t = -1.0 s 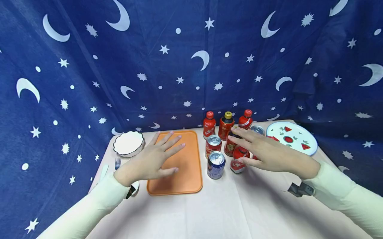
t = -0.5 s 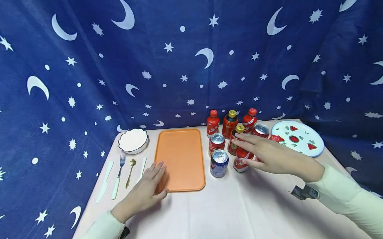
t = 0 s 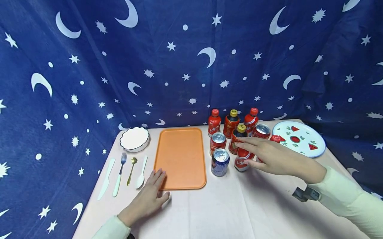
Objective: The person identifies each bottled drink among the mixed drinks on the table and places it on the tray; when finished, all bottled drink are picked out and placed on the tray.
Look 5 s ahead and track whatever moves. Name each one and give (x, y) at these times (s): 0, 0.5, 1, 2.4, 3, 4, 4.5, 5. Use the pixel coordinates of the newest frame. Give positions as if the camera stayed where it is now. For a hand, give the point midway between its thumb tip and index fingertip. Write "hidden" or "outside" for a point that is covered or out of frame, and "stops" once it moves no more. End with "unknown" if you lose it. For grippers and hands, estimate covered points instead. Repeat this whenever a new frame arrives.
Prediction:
red bottle with red cap: (242, 161) (242, 161) (242, 161) (243, 156) (244, 155) (245, 154) (253, 134) (217, 117)
right hand: (243, 155) (238, 157) (249, 150) (252, 149) (251, 150) (252, 150) (264, 130) (225, 110)

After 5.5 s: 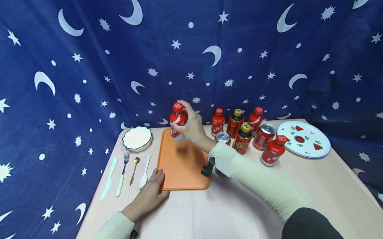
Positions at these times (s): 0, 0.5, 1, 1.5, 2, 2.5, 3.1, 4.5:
red bottle with red cap: (178, 121) (174, 123) (171, 124) (168, 125) (168, 127) stops
right hand: (178, 113) (175, 115) (172, 118) (168, 120) (170, 119) (184, 106) (234, 104) (286, 144)

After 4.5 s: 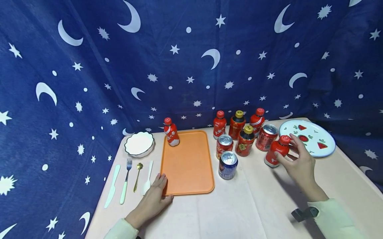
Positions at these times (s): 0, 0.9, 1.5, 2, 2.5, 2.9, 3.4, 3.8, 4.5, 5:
red bottle with red cap: (278, 151) (277, 151) (278, 151) (287, 139) (262, 114) (218, 108) (186, 117) (185, 120) (187, 127) (186, 127)
right hand: (289, 145) (286, 145) (287, 144) (297, 132) (273, 106) (226, 97) (187, 106) (186, 114) (190, 122) (188, 121)

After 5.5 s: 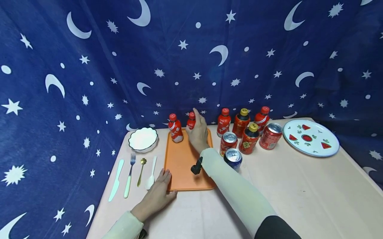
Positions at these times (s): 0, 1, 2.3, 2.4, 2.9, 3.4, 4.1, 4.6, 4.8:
dark tea bottle with yellow cap and red label: (250, 139) hidden (251, 138) (251, 138) (251, 137) (251, 137) (251, 138) (267, 126) (269, 116)
right hand: (193, 117) (228, 89) (258, 133) (258, 132) (257, 133) (256, 133) (256, 132) (273, 120) (278, 109)

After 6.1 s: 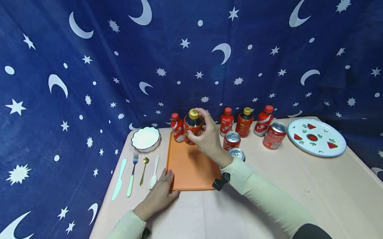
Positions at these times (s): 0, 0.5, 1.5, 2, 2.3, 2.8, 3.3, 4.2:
dark tea bottle with yellow cap and red label: (193, 127) (186, 133) (177, 139) stops
right hand: (195, 120) (186, 128) (177, 134) (177, 135) (177, 135) (186, 127) (243, 102) (251, 114)

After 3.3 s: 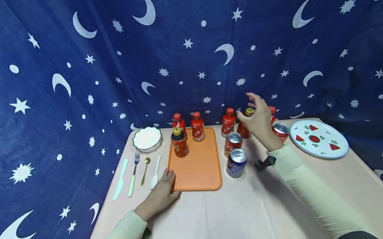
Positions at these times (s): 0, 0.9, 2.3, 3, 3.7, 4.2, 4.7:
dark tea bottle with yellow cap and red label: (245, 124) (246, 122) (246, 122) (248, 123) (254, 112) (231, 114) (207, 125)
right hand: (245, 103) (253, 115) (250, 116) (253, 116) (260, 104) (236, 105) (208, 118)

